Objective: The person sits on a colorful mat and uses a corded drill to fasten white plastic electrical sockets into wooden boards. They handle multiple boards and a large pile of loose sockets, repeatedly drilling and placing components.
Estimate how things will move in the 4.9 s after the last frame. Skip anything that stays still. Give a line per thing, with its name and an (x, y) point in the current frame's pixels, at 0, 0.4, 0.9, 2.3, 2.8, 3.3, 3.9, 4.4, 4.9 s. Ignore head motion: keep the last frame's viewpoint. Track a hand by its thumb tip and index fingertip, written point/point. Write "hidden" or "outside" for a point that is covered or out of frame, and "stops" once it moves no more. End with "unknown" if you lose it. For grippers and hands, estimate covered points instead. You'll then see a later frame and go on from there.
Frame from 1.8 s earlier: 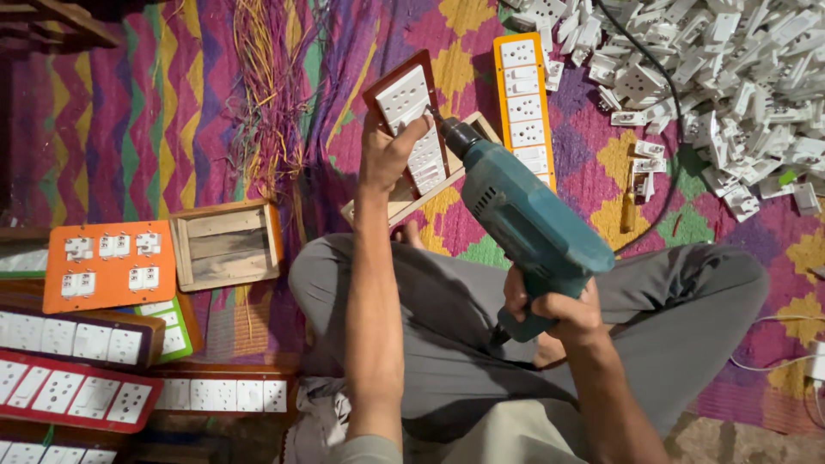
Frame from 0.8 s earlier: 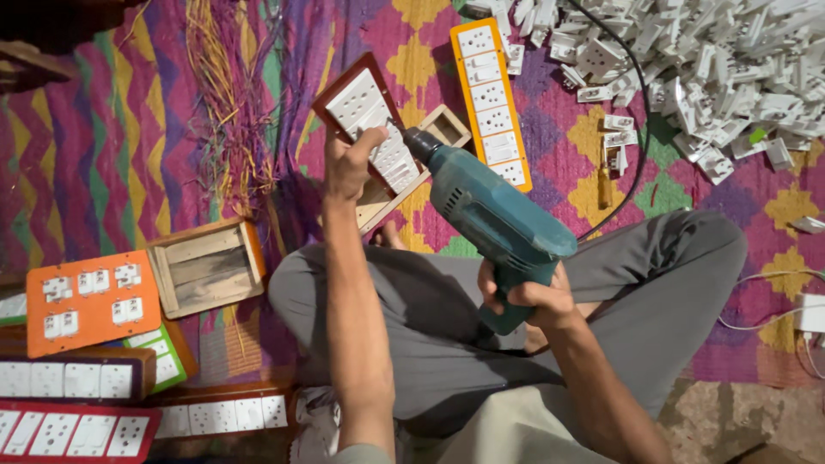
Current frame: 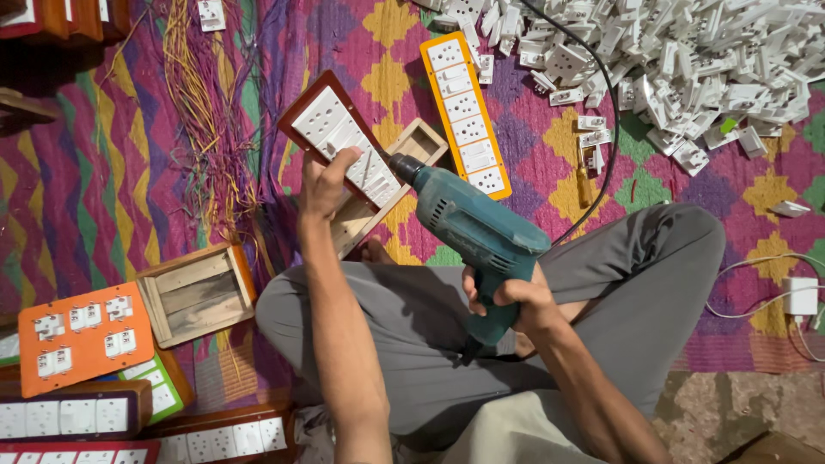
teal corded drill: (477, 228) (476, 232) (475, 236) (470, 253) (470, 250) (474, 251) (475, 230) stops
maroon socket faceplate: (344, 144) (352, 143) (349, 151) (343, 171) (341, 167) (321, 174) (336, 137) stops
left hand: (355, 152)/(355, 137) (357, 155)/(359, 140) (356, 153)/(355, 135) (354, 184)/(359, 177) (351, 185)/(358, 178) (344, 189)/(342, 179) (359, 159)/(359, 145) (365, 158)/(367, 150) (364, 161)/(364, 150)
right hand: (504, 299)/(467, 252) (503, 301)/(468, 254) (498, 304)/(468, 257) (488, 313)/(470, 255) (489, 312)/(465, 261) (507, 317)/(470, 261) (502, 291)/(468, 247) stops

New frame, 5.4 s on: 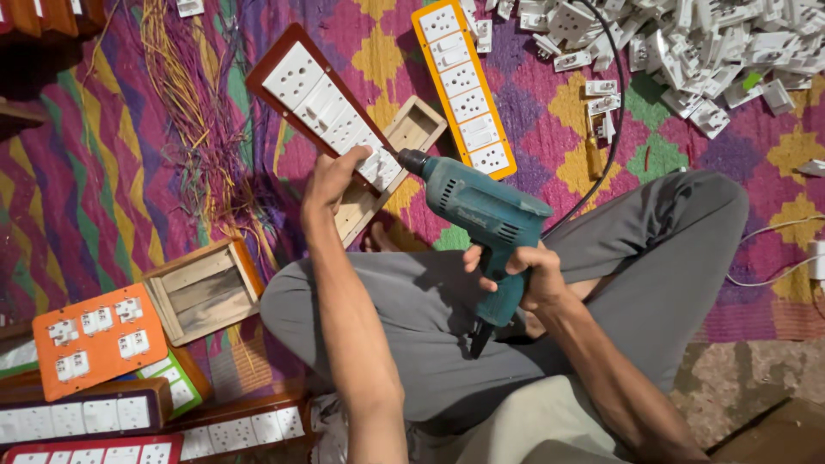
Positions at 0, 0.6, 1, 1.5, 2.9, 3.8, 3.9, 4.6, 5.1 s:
right hand: (514, 266)/(474, 230) (508, 265)/(474, 231) (510, 270)/(474, 229) (509, 268)/(474, 230) (521, 262)/(485, 235) (515, 258)/(483, 229) (513, 256)/(483, 230) (515, 249)/(480, 226) (513, 243)/(486, 232)

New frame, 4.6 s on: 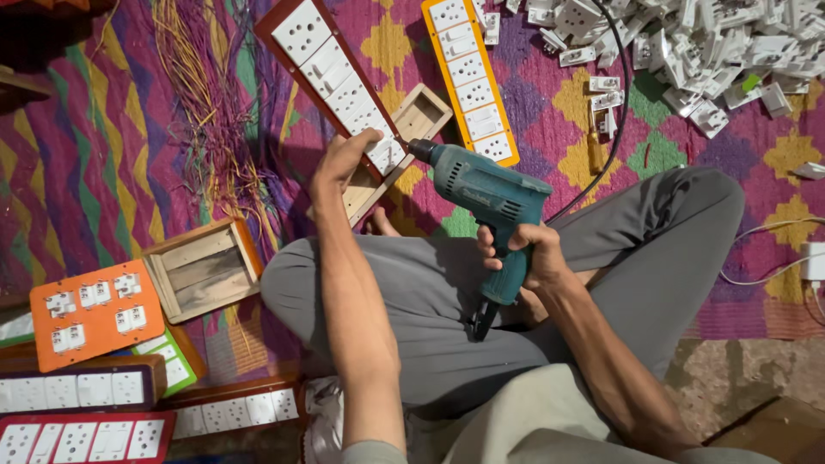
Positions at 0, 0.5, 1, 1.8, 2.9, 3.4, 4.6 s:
teal corded drill: (490, 196) (488, 189) (506, 191) (494, 195) (494, 191) (574, 172) (573, 201)
maroon socket faceplate: (339, 85) (338, 84) (350, 79) (340, 94) (340, 97) (320, 131) (385, 170)
left hand: (376, 135)/(380, 130) (376, 136)/(379, 133) (381, 129)/(381, 122) (381, 146)/(381, 147) (380, 151)/(378, 154) (343, 182)/(337, 165) (389, 100)/(385, 93)
right hand: (516, 242)/(481, 217) (514, 236)/(487, 225) (528, 237)/(490, 209) (528, 233)/(483, 204) (530, 224)/(496, 212) (612, 228)/(548, 183) (595, 256)/(558, 205)

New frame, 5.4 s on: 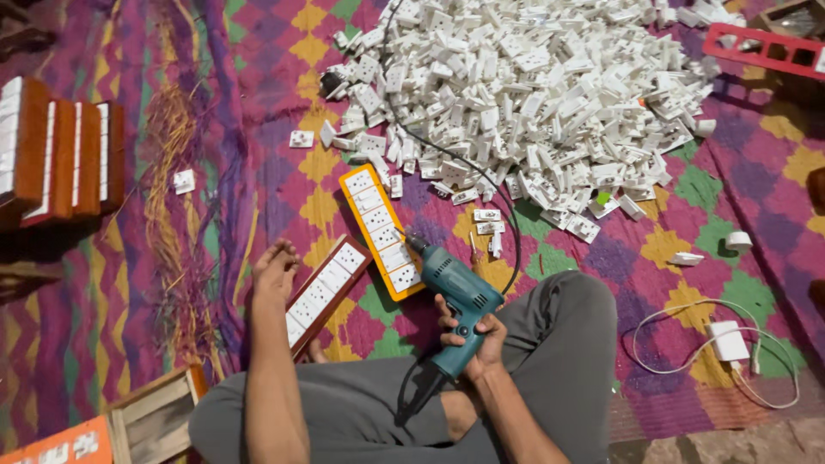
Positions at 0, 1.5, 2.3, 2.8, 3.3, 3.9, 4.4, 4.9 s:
teal corded drill: (460, 289) (466, 283) (467, 274) (474, 275) (478, 267) (474, 278) stops
maroon socket faceplate: (320, 293) (319, 299) (312, 291) (309, 295) (315, 276) (219, 246) (13, 145) hidden
long narrow wooden box: (329, 303) (329, 303) (323, 294) (320, 298) (330, 280) (246, 230) (54, 141) hidden
left hand: (293, 253)/(284, 239) (339, 292)/(321, 276) (337, 297)/(307, 265) (335, 295)/(311, 274) (333, 292)/(304, 268) (211, 261)/(223, 249) (52, 149)/(9, 141) unknown
right hand: (481, 327)/(445, 291) (482, 319)/(447, 290) (480, 314)/(444, 286) (482, 312)/(450, 274) (480, 288)/(447, 287) (335, 317)/(341, 297) (330, 343)/(331, 289) (329, 338)/(324, 283)

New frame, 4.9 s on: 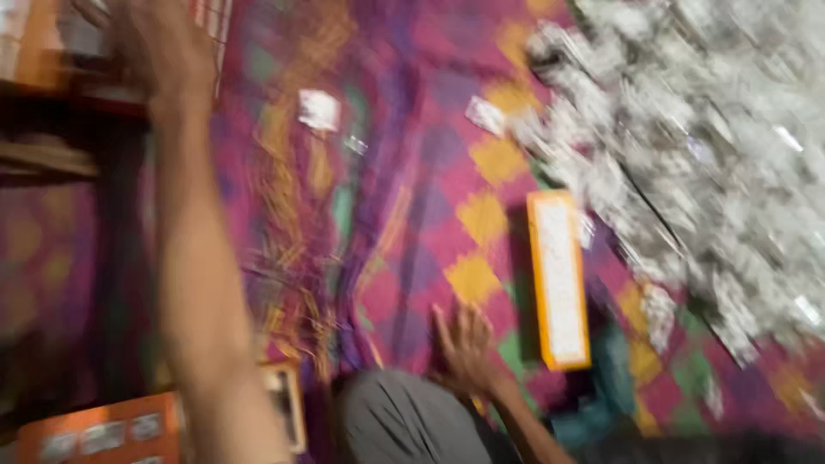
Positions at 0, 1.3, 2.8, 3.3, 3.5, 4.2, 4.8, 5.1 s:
teal corded drill: (608, 374) (608, 374) (678, 405) (695, 447) outside outside outside outside
yellow socket board: (558, 280) (485, 287) (468, 356) (469, 370) (469, 373) (471, 374) (470, 373) (477, 367)
right hand: (427, 376)/(441, 310) outside/(561, 428) (686, 462)/(681, 449) outside outside outside outside outside

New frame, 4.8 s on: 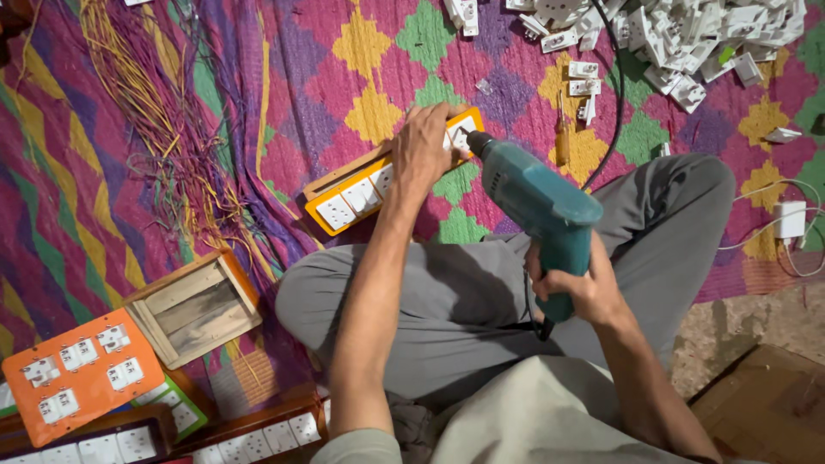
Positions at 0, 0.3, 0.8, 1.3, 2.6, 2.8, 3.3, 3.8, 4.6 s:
teal corded drill: (541, 202) (534, 209) (533, 208) (522, 211) (502, 208) (501, 215) (483, 218) (482, 216) (472, 226)
yellow socket board: (394, 171) (402, 166) (403, 169) (405, 165) (412, 156) (411, 153) (415, 149) (416, 152) (423, 154)
left hand: (456, 147)/(455, 108) (445, 154)/(438, 119) (444, 147)/(437, 125) (440, 156)/(430, 126) (407, 162)/(409, 132) (394, 169)/(399, 134) (392, 163)/(391, 137) (394, 164)/(395, 140) (368, 161)/(380, 144)
right hand: (549, 284)/(540, 252) (544, 288)/(540, 245) (544, 284)/(536, 238) (536, 286)/(531, 235) (522, 281)/(515, 226) (522, 288)/(509, 231) (509, 291)/(496, 232) (509, 288)/(495, 231) (504, 299)/(490, 238)

